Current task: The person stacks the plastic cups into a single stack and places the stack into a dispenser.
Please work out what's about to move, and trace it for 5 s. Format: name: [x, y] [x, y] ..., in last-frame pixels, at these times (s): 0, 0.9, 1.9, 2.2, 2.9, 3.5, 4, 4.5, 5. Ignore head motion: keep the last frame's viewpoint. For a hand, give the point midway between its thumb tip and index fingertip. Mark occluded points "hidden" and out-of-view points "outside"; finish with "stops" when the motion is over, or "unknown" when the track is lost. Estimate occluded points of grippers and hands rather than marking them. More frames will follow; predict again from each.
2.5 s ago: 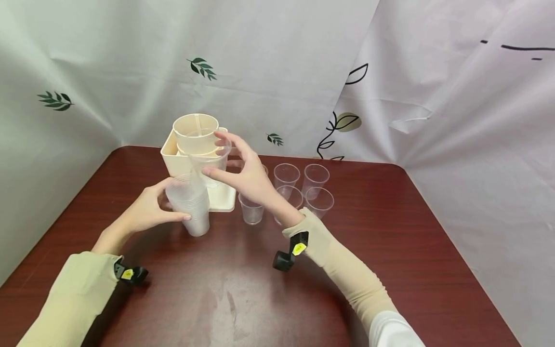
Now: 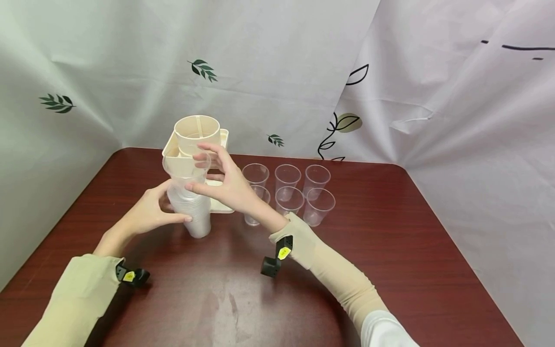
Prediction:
clear plastic cup: [188, 174] [187, 182] [187, 191] [187, 193] stops
right hand: [186, 164] [184, 170] [184, 178] [185, 181] [184, 183] [185, 186] stops

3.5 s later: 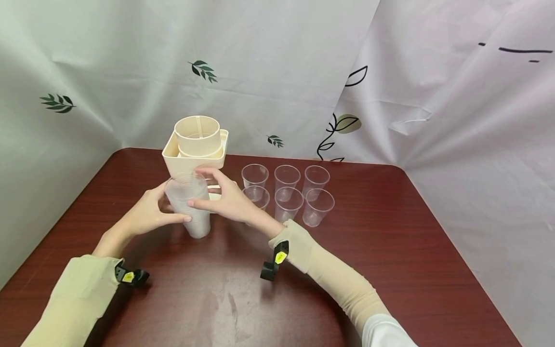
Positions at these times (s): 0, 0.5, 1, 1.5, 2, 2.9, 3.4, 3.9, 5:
right hand: [185, 186] [187, 186] [187, 186] [188, 186] [197, 188] [233, 185] [246, 184] [258, 188] [290, 191]

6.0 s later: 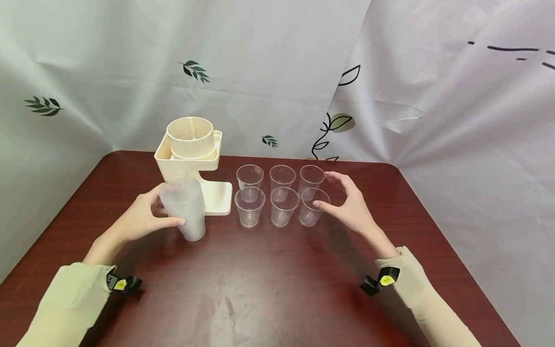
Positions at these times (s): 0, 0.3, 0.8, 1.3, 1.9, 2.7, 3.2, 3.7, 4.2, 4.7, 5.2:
clear plastic cup: [313, 207] [313, 207] [313, 207] [313, 207] [313, 207] [313, 206] [317, 204] [318, 201] [318, 197] [316, 191] [309, 188]
right hand: [318, 189] [321, 193] [319, 199] [315, 203] [313, 206] [311, 205] [315, 202] [315, 199] [315, 196] [312, 190] [304, 188]

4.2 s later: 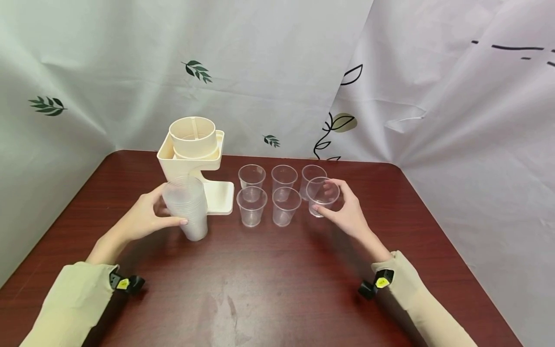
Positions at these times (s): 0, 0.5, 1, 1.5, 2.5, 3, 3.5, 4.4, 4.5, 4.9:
clear plastic cup: [321, 197] [318, 191] [311, 188] [307, 186] [292, 176] [276, 177] [262, 181] [243, 177] [240, 177] [231, 174]
right hand: [317, 196] [314, 190] [306, 188] [303, 185] [286, 174] [270, 176] [256, 180] [234, 178] [232, 178] [223, 174]

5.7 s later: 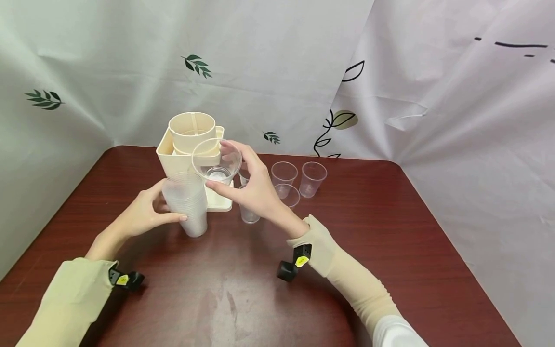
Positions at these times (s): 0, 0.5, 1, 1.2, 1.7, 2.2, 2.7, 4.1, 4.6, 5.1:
clear plastic cup: [217, 165] [208, 161] [201, 160] [199, 161] [194, 164] [188, 171] [184, 178] [182, 192] stops
right hand: [209, 163] [200, 158] [192, 157] [188, 158] [188, 157] [181, 163] [179, 168] [178, 180] stops

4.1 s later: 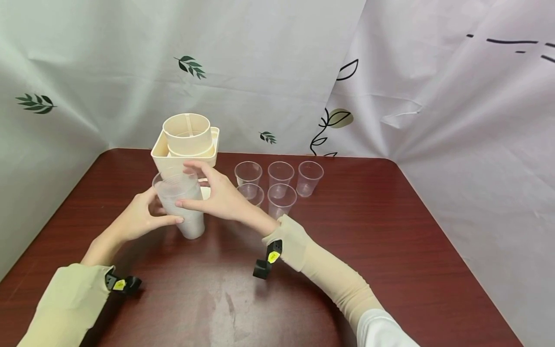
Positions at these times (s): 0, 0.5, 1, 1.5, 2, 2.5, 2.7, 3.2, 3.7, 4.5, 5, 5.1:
right hand: [173, 182] [174, 182] [176, 184] [176, 184] [182, 183] [209, 179] [220, 177] [249, 172] [276, 168] [305, 166] [313, 170] [314, 170]

